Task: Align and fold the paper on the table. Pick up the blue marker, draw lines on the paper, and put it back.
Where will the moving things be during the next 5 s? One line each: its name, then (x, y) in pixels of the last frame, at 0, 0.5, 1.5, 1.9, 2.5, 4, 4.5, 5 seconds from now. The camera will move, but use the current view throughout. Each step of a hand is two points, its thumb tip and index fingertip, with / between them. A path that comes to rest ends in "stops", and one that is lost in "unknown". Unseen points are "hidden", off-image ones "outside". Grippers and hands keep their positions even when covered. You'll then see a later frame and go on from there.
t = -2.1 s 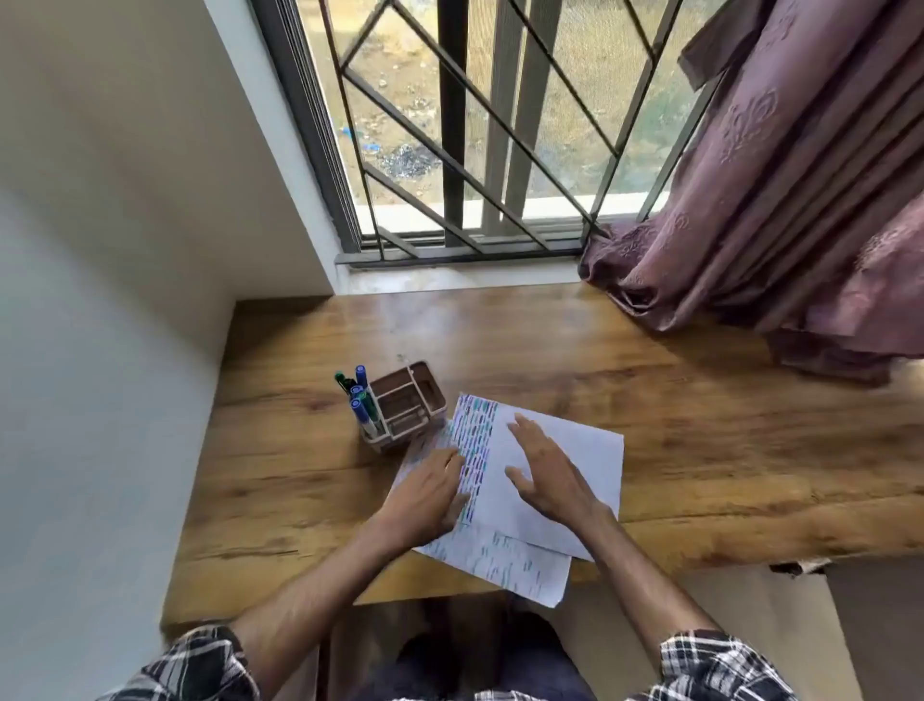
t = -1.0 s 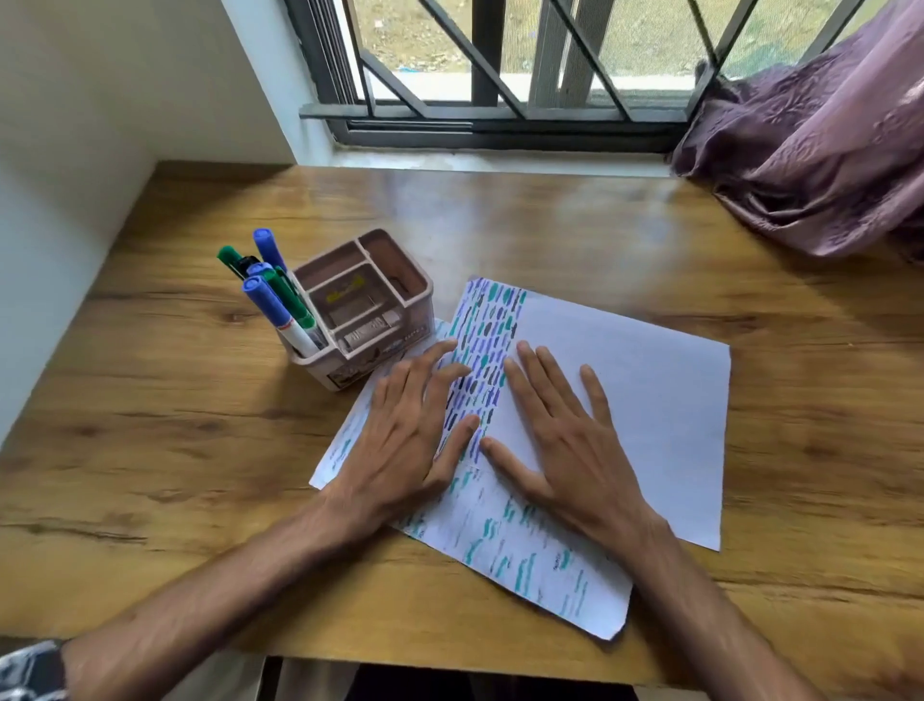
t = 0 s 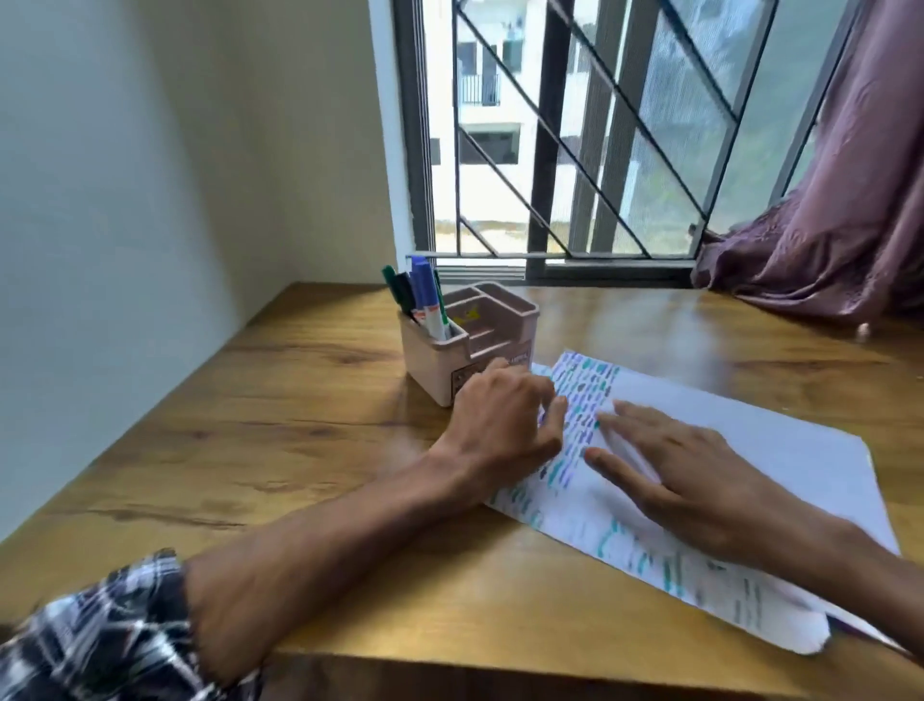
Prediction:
top paper sheet with colored dashes: (707, 448) (697, 498) stops
blue-capped white marker: (430, 306) (430, 306) (574, 307) (595, 394) (609, 394) (675, 383) stops
left hand: (560, 399)/(543, 411) (551, 410)/(545, 388) (562, 402)/(545, 408) (563, 395)/(552, 339) (568, 399)/(592, 363) (582, 432)/(570, 404) (583, 432)/(569, 407) (581, 433)/(567, 411)
right hand: (590, 444)/(592, 420) (456, 326)/(468, 306) (560, 267)/(534, 284) (592, 395)/(582, 387) (583, 399)/(570, 374) (621, 402)/(623, 407) stops

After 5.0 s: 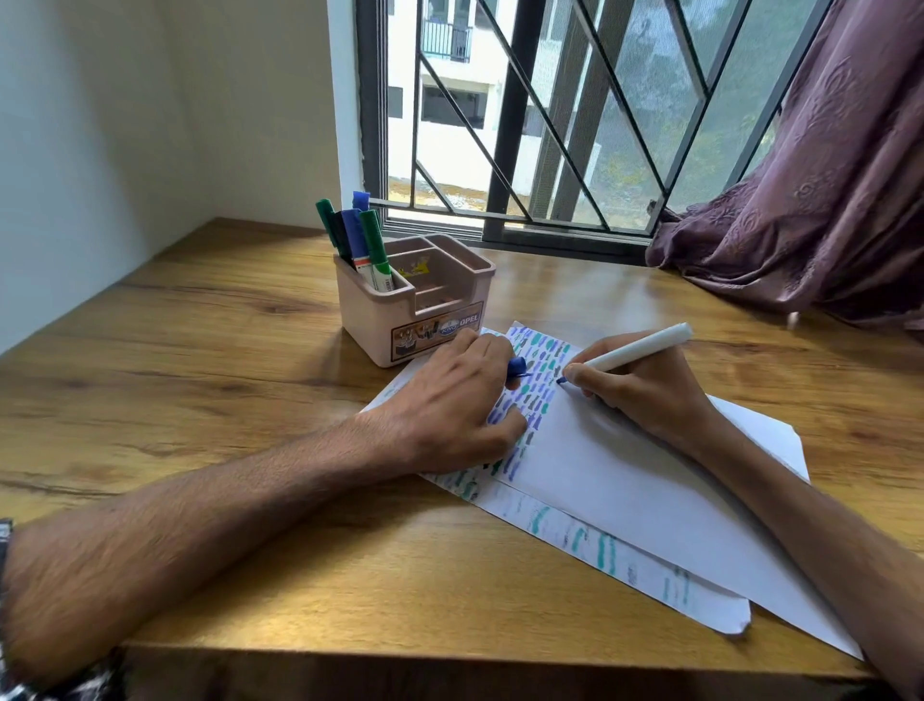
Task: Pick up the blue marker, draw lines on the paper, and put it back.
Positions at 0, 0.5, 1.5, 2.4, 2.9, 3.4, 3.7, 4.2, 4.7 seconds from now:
blue-capped white marker: (625, 354) (626, 355) (627, 356) (627, 359) (632, 348) (643, 332) (629, 340) (601, 348) (601, 343)
left hand: (529, 404)/(516, 379) (530, 403)/(518, 379) (531, 404)/(519, 378) (529, 406)/(520, 379) (528, 402)/(520, 376) (530, 365)/(522, 357) (525, 369)/(525, 354) (526, 372)/(534, 348) (536, 366)/(528, 367)
right hand: (570, 373)/(573, 378) (571, 373)/(575, 378) (569, 374)/(574, 381) (569, 373)/(576, 381) (573, 357)/(579, 369) (587, 334)/(572, 338) (574, 345)/(568, 346) (562, 354)/(561, 351) (577, 342)/(558, 351)

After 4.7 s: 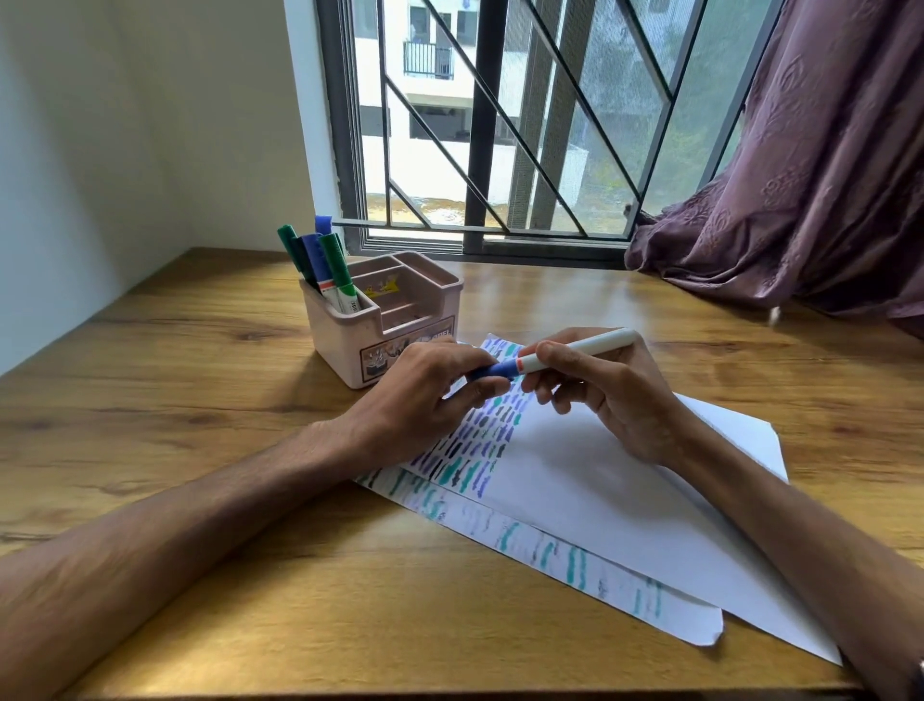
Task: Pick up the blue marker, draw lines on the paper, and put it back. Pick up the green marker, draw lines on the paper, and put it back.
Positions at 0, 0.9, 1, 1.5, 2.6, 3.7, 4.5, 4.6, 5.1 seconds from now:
blue-capped white marker: (553, 356) (508, 355) (504, 354) (487, 219) (403, 251) stops
green-capped white marker: (341, 273) (341, 273) (341, 273) (341, 273) (341, 273) (341, 273) (344, 277) (341, 265) (432, 293)
left hand: (504, 380)/(498, 381) (483, 332)/(494, 345) (492, 342)/(495, 345) (503, 400)/(512, 375) (502, 397)/(497, 386) (320, 269)/(325, 235) (335, 263)/(339, 245) (329, 234)/(329, 219) (419, 257)/(403, 239)
right hand: (543, 353)/(527, 363) (525, 375)/(521, 364) (517, 377)/(507, 368) (480, 231)/(515, 130) (425, 285)/(413, 278) (421, 338)/(417, 339) (417, 348)/(410, 345) (417, 343)/(410, 340) (421, 289)/(406, 299)

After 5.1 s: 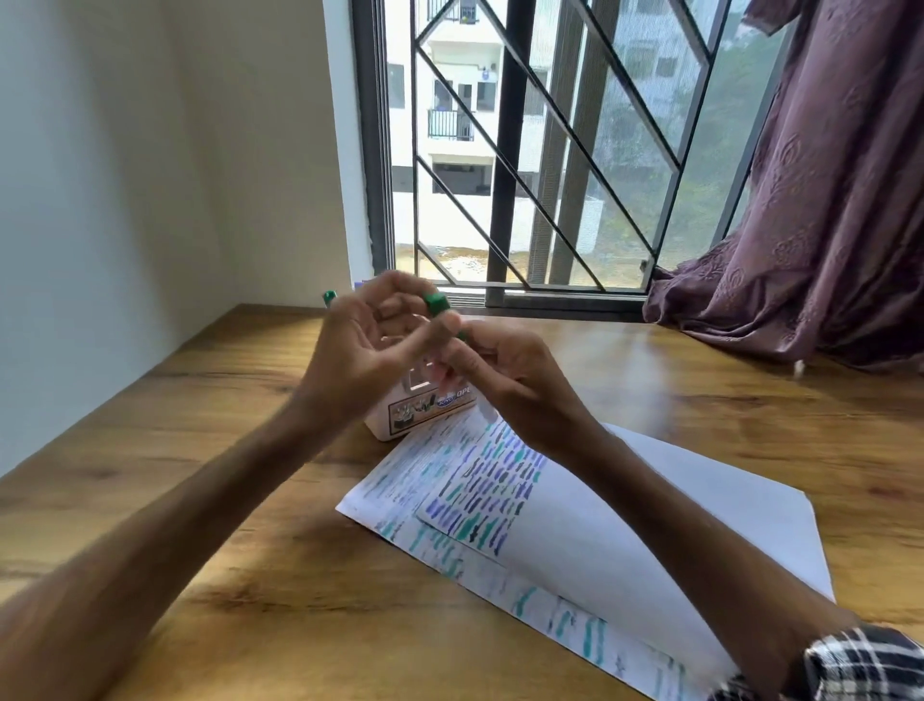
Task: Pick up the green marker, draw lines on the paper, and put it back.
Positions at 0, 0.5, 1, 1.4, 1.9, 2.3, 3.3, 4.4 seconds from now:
green-capped white marker: (462, 354) (512, 359) (516, 375) (515, 379) (506, 383) (545, 389) (596, 414) (611, 413)
left hand: (451, 324)/(436, 307) (466, 365)/(482, 319) (461, 389)/(489, 341) (461, 400)/(484, 344) (482, 393)/(478, 381) (529, 471)/(508, 449) (530, 461)/(501, 447) (523, 470)/(504, 451)
right hand: (451, 350)/(438, 359) (476, 356)/(464, 349) (480, 373)/(470, 377) (475, 378)/(456, 362) (495, 364)/(509, 389) (544, 378)/(518, 371) (555, 423)/(547, 419) (564, 440)/(570, 444)

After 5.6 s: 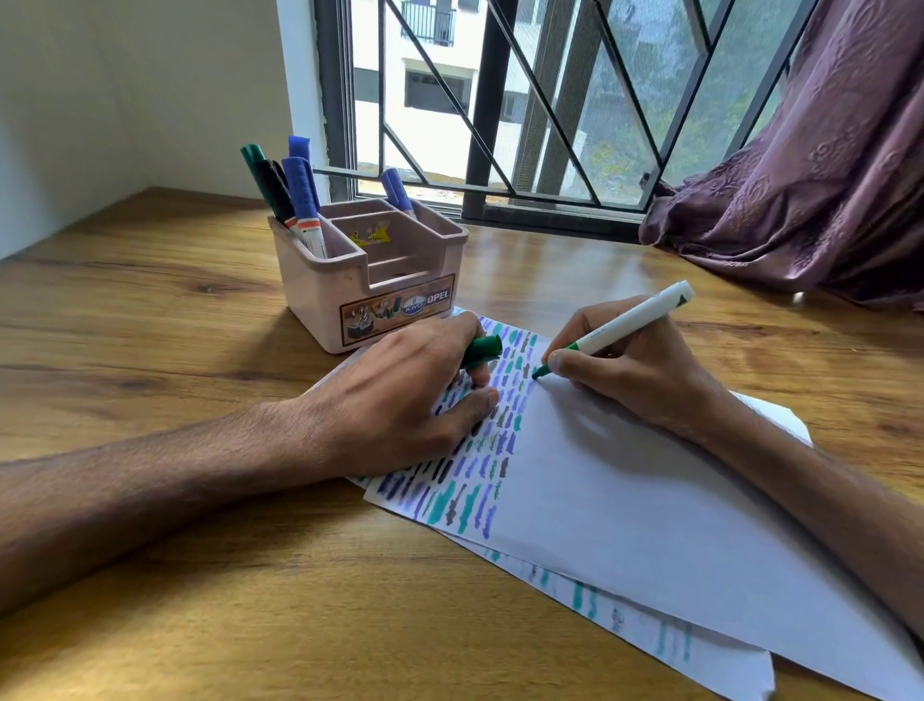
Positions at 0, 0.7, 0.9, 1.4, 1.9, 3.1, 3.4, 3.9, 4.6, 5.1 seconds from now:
green-capped white marker: (614, 330) (614, 324) (622, 308) (606, 322) (577, 336) (556, 319) (531, 340) (527, 250) (442, 147) (400, 182)
left hand: (505, 394)/(484, 371) (506, 394)/(483, 372) (503, 389)/(482, 371) (502, 388)/(484, 373) (511, 372)/(478, 376) (504, 346)/(501, 349) (489, 325)/(495, 316) (488, 373)/(504, 341) stops
right hand: (553, 358)/(561, 364) (553, 350)/(560, 357) (565, 316)/(551, 319) (575, 326)/(526, 332) (543, 345)/(535, 338) (544, 332)/(533, 317) (538, 359)/(526, 333) (528, 268)/(539, 141) (437, 174)/(462, 71) (412, 204)/(414, 141)

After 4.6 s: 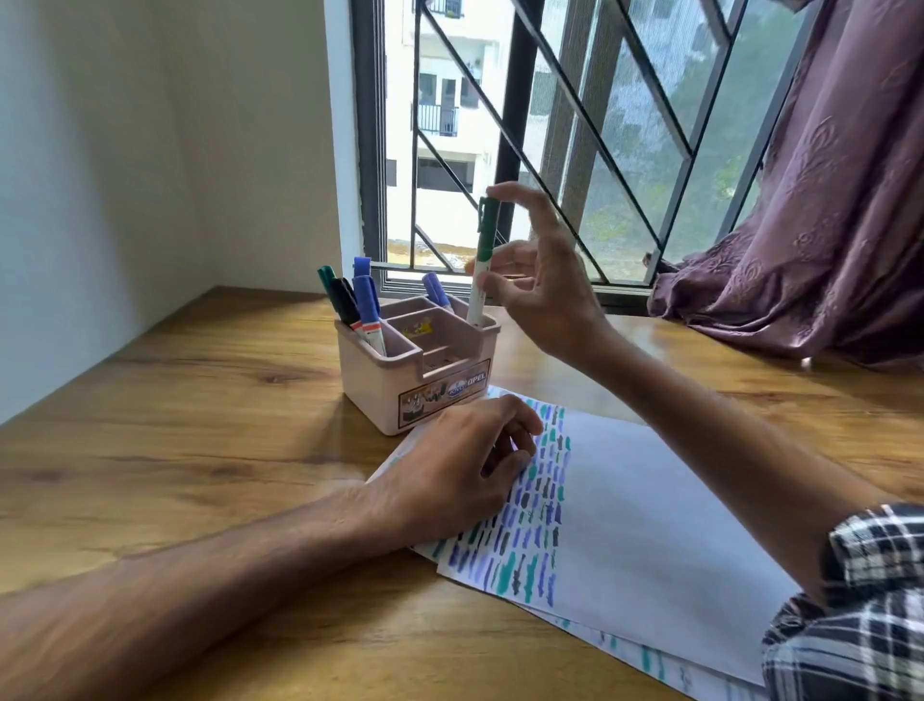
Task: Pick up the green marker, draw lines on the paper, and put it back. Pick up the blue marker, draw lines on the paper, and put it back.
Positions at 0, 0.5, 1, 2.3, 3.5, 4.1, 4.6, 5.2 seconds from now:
green-capped white marker: (482, 262) (444, 286) (440, 280) stops
blue-capped marker with red label: (370, 315) (370, 315) (370, 315) hidden (426, 280) (490, 329) (523, 355) (590, 347)
left hand: (532, 451)/(545, 421) (531, 449)/(547, 420) (531, 447)/(548, 418) (451, 319)/(459, 312) (432, 240)/(420, 223) (468, 335)/(473, 301) (458, 375)/(481, 325) (550, 459)/(550, 444)
right hand: (476, 280)/(496, 202) (454, 302)/(453, 251) (446, 300)/(441, 257) (502, 303)/(490, 300) (504, 330)/(492, 311) (493, 347)/(484, 365) (486, 357)/(468, 348) (585, 338)/(560, 320)

